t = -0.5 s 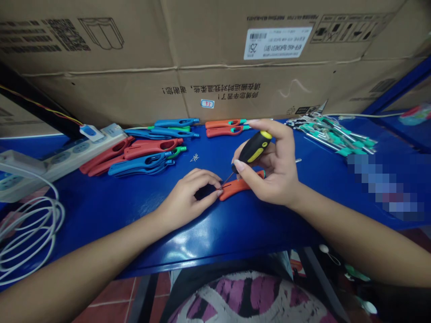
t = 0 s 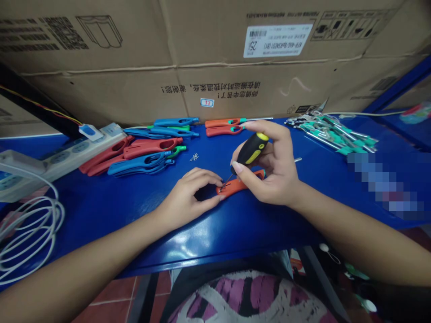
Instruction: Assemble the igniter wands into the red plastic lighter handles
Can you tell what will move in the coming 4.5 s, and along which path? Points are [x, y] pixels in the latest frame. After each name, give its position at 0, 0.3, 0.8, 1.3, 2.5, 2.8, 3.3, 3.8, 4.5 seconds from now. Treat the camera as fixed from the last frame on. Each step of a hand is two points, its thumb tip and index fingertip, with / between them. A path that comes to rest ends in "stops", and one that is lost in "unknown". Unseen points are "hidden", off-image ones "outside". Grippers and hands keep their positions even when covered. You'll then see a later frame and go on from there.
black and yellow screwdriver: [250, 152] [252, 150] [251, 151] [247, 154] [246, 156] [246, 157] [241, 158] [230, 154] [248, 147]
orange-red lighter with metal wand: [239, 184] [239, 184] [239, 185] [237, 185] [237, 185] [237, 186] [237, 186] [242, 185] [255, 182]
left hand: [223, 197]/[224, 190] [219, 193]/[222, 191] [221, 194]/[224, 189] [224, 204]/[226, 185] [224, 202]/[227, 186] [224, 202]/[227, 186] [224, 201]/[227, 186] [230, 196]/[234, 186] [245, 197]/[252, 180]
right hand: [236, 169]/[244, 129] [237, 169]/[246, 125] [237, 169]/[245, 127] [235, 171]/[241, 132] [236, 172]/[242, 136] [235, 173]/[240, 136] [232, 175]/[232, 134] [229, 161]/[209, 134] [253, 145]/[232, 121]

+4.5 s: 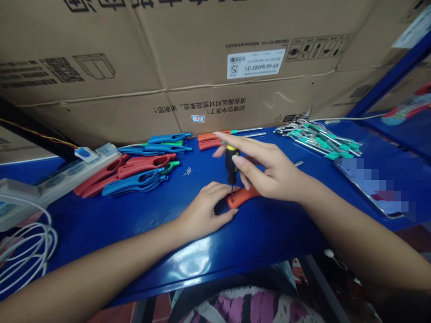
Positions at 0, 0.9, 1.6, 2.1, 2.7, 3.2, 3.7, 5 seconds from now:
black and yellow screwdriver: [232, 166] [240, 172] [234, 169] [244, 175] [240, 173] [232, 182] [243, 177] [235, 178]
right hand: [236, 164]/[214, 143] [228, 181]/[218, 158] [233, 175]/[213, 151] [236, 180]/[219, 164] [231, 181]/[222, 165] [236, 180]/[214, 168] [232, 187]/[219, 169] [239, 178]/[216, 166]

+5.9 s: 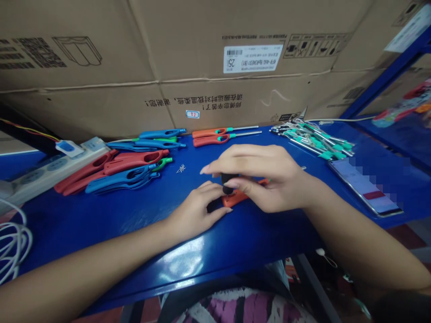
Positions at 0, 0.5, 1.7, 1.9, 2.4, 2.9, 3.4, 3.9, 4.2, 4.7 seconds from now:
black and yellow screwdriver: [228, 183] [228, 186] [302, 116] [289, 129] [279, 141] [277, 143] [275, 143] [278, 143] [279, 144] [282, 145]
orange-red lighter with metal wand: [241, 195] [241, 197] [240, 188] [233, 169] [215, 130] stops
left hand: [232, 208]/[234, 200] [232, 208]/[237, 200] [215, 195]/[220, 189] [211, 173]/[213, 172] [205, 136]/[205, 128] unknown
right hand: [229, 181]/[205, 174] [227, 188]/[204, 183] [287, 116]/[294, 120] [281, 132]/[281, 132] [277, 146]/[273, 143] [272, 148]/[271, 144] [271, 146]/[269, 143] [267, 144]/[255, 135] [264, 142]/[254, 136] [235, 190]/[233, 189]

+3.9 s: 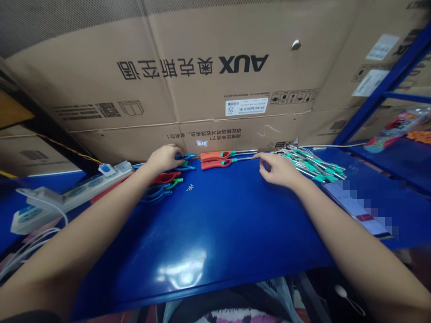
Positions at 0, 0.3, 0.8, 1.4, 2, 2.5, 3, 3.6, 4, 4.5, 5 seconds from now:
blue lighter handle half: hidden hidden hidden [222, 201] [222, 204] [232, 220] [233, 218] [236, 218] [232, 214] [221, 217] [221, 217]
blue lighter handle half: hidden hidden hidden [222, 206] [221, 199] [223, 201] [225, 199] [216, 197] stops
metal igniter wand with wires: hidden hidden hidden hidden hidden hidden hidden [321, 162] [319, 150] [254, 155] [224, 199]
left hand: [183, 161]/[182, 158] [184, 159]/[182, 159] [226, 208]/[225, 207] [214, 209]/[217, 198] [213, 209]/[215, 192] [215, 209]/[215, 193] [218, 228]/[224, 208] [218, 226]/[222, 214] [216, 223]/[218, 212] [206, 209]/[207, 183] [185, 200]/[214, 197]
right hand: [263, 168]/[252, 160] [260, 167]/[252, 161] [235, 207]/[233, 206] [244, 205]/[243, 205] [237, 200]/[242, 201] [245, 209]/[256, 210] [275, 165]/[273, 163] [313, 165]/[312, 159] [312, 147]/[313, 143] [255, 162]/[258, 158] [231, 204]/[227, 201]

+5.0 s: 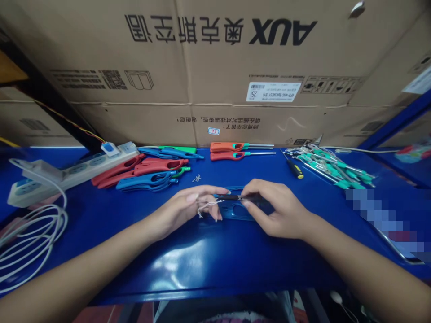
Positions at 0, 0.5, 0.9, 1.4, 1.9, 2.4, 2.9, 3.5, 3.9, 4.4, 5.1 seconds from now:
metal igniter wand with wires: [241, 197] [240, 202] [236, 204] [234, 201] [232, 208] [230, 209] [232, 211] [242, 201] [248, 209] [253, 219] [251, 213]
left hand: [198, 194]/[228, 194] [181, 173]/[231, 202] [218, 208]/[229, 202] [215, 203]/[222, 203] [220, 210]/[223, 207] [219, 213]/[223, 206] [218, 217]/[225, 210] [215, 193]/[227, 202] [220, 210]/[225, 204] [224, 214]/[233, 210] [219, 215]/[232, 213]
right hand: [247, 204]/[243, 200] [248, 204]/[242, 201] [244, 205]/[240, 206] [244, 202]/[238, 202] [239, 210]/[232, 209] [236, 213]/[229, 208] [234, 217]/[227, 210] [242, 202]/[259, 209] [248, 214]/[264, 217] [251, 226]/[273, 225] [253, 216]/[266, 222]

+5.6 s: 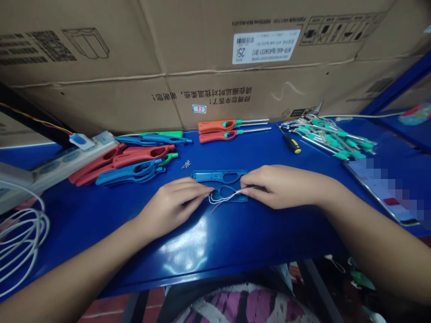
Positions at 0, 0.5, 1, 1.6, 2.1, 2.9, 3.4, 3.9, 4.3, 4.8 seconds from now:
metal igniter wand with wires: [241, 191] [228, 194] [221, 202] [220, 207] [239, 182] [241, 184] [242, 192] [242, 190] [241, 186] [241, 185]
left hand: [207, 197]/[218, 192] [200, 182]/[209, 174] [212, 208]/[218, 202] [215, 213]/[220, 209] [209, 204]/[214, 184] [209, 207]/[215, 188] [209, 207]/[216, 193] [208, 206]/[211, 195] [208, 206]/[215, 191] [209, 208]/[217, 189]
right hand: [245, 194]/[254, 199] [232, 192]/[232, 198] [221, 204]/[228, 215] [219, 214]/[232, 217] [241, 181]/[256, 187] [240, 189]/[250, 188] [244, 197]/[255, 196] [244, 195]/[254, 194] [243, 188]/[253, 189] [240, 187]/[250, 188]

